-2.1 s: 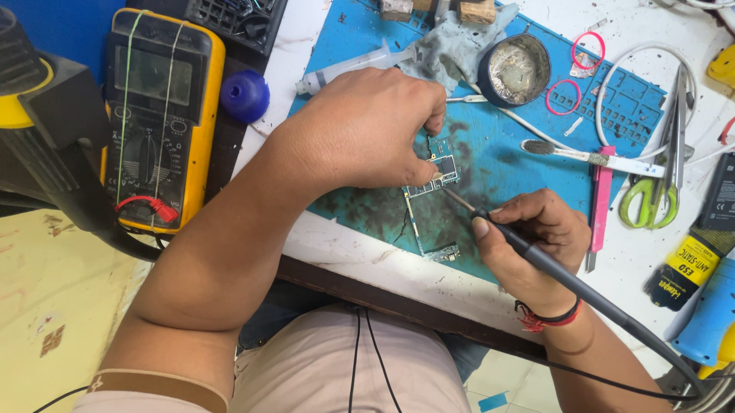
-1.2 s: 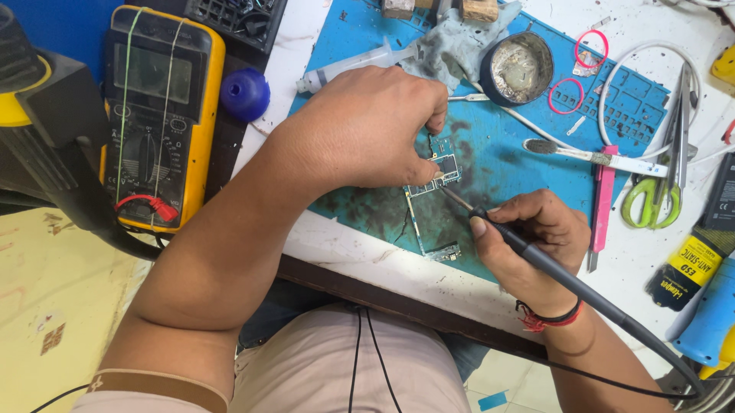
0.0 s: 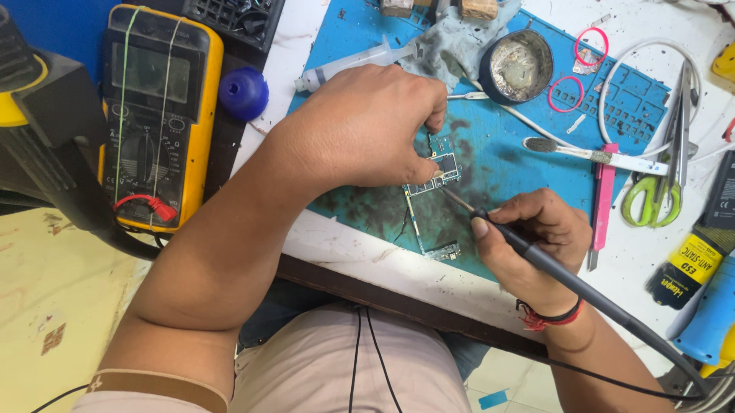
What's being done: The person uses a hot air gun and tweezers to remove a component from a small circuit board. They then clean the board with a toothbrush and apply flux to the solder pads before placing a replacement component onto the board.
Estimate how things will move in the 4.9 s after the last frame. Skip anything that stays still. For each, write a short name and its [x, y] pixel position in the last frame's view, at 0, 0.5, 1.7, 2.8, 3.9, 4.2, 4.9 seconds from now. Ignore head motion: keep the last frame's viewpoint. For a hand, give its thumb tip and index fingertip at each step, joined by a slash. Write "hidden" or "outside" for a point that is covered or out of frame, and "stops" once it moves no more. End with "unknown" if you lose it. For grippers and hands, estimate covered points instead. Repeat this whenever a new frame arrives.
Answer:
right hand: [480, 223]/[501, 220] [481, 223]/[501, 220] [482, 222]/[503, 218] [480, 221]/[502, 218] [480, 220]/[501, 218] [481, 222]/[502, 219] [500, 219]/[519, 220]

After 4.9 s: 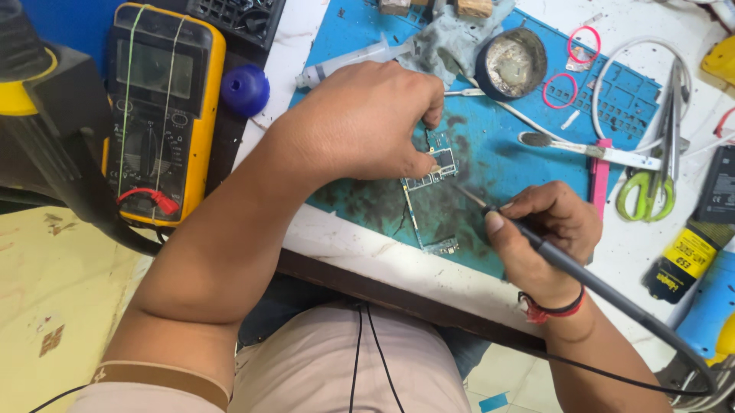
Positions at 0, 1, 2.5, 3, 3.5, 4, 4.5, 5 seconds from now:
black soldering iron: [560, 259] [483, 139] hidden hidden hidden hidden hidden hidden
left hand: [423, 166]/[423, 121] [351, 308]/[345, 300] [372, 303]/[355, 293] [417, 217]/[402, 211] [404, 231]/[379, 217] [413, 240]/[391, 221] [325, 296]/[304, 288] [74, 195]/[74, 179]
right hand: [497, 215]/[516, 215] [401, 96]/[422, 69] unknown

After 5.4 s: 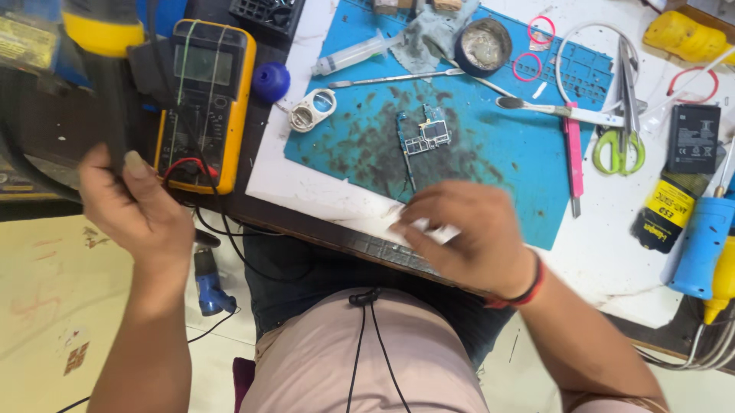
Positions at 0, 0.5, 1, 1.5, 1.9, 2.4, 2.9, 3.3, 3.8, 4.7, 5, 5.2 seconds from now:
black and yellow hot air gun: [103, 34] [408, 176] [393, 184] [404, 98] [354, 129] [373, 137] [388, 95] [421, 53] [397, 50] [407, 59] [407, 60] [401, 62]
small circuit board: [425, 139] [425, 139] [425, 139] [434, 145] [444, 147] stops
metal tweezers: [628, 92] [628, 92] [628, 92] [628, 92] [628, 92] [628, 92] [567, 142] [596, 121] [556, 135] [549, 137] [551, 136] [565, 135]
white toothbrush: [560, 111] [560, 111] [560, 111] [560, 111] [560, 111] [560, 111] [575, 123] [604, 95] stops
left hand: [138, 157]/[126, 148] [313, 254]/[287, 221] [286, 258]/[258, 188] [256, 172]/[251, 149] [338, 110]/[323, 120] [388, 121]/[359, 142] [396, 44]/[380, 87] outside/[399, 38] [385, 6]/[397, 35] [402, 15]/[400, 51] [400, 17]/[400, 52] [397, 16]/[402, 46]
right hand: [403, 226]/[410, 217] [341, 227]/[313, 197] [319, 235]/[302, 205] [431, 228]/[438, 203] [522, 190]/[539, 183] [634, 130]/[655, 116] [573, 142]/[561, 141] [558, 122]/[574, 119] [515, 131]/[530, 113] [508, 135]/[520, 122] [511, 134]/[523, 121] [535, 134]/[542, 126]

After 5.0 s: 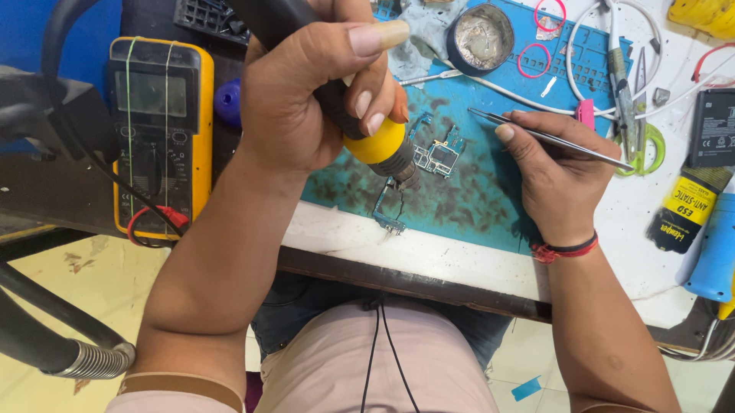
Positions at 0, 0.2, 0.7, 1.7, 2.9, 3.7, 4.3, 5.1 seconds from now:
metal tweezers: [550, 139] [566, 134] [593, 115] [494, 202] [527, 192] [502, 159] [498, 182] [498, 185]
left hand: [351, 37]/[357, 79] [347, 36]/[359, 71] [345, 34]/[365, 73] [369, 48]/[396, 63] [370, 47]/[387, 81] [368, 39]/[374, 75] [363, 42]/[381, 68] [371, 36]/[373, 83]
right hand: [504, 132]/[517, 116] [531, 130]/[539, 118] [626, 122]/[610, 130] [461, 195]/[471, 184] [491, 175]/[498, 153] [490, 152]/[491, 121] [470, 173]/[471, 160] [459, 176]/[465, 166]

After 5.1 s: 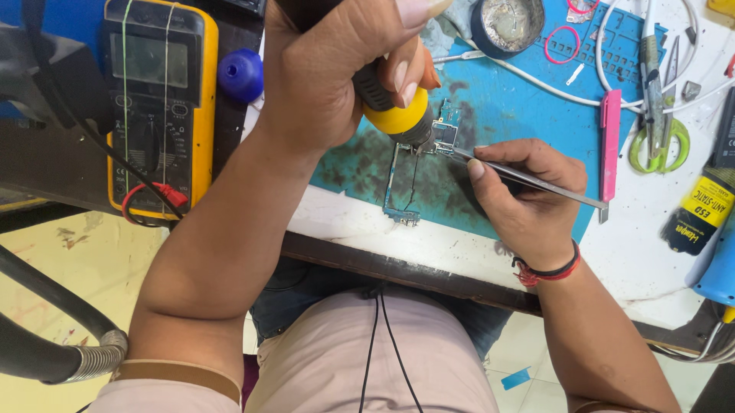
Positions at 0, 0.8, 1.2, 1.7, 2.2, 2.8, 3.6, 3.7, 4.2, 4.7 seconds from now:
black and yellow hot air gun: [386, 101] [387, 101] [387, 101] [385, 102] [385, 103] [385, 103] [384, 101] [384, 101] [320, 135] outside
metal tweezers: [524, 178] [523, 178] [523, 178] [523, 178] [522, 178] [523, 178] [524, 176] [525, 176] [537, 163] [538, 159]
left hand: outside/[402, 57] [405, 5]/[410, 56] [402, 8]/[414, 48] [400, 10]/[415, 47] [401, 8]/[413, 47] [404, 6]/[411, 50] [398, 6]/[407, 49] [400, 7]/[404, 53] [119, 95]/[236, 118] outside
right hand: [476, 165]/[484, 155] [476, 166]/[484, 155] [477, 165]/[484, 155] [476, 166]/[484, 156] [475, 165]/[482, 157] [475, 165]/[482, 157] [477, 163]/[485, 154] [478, 164]/[485, 155] [498, 149]/[503, 142] [495, 145]/[498, 138]

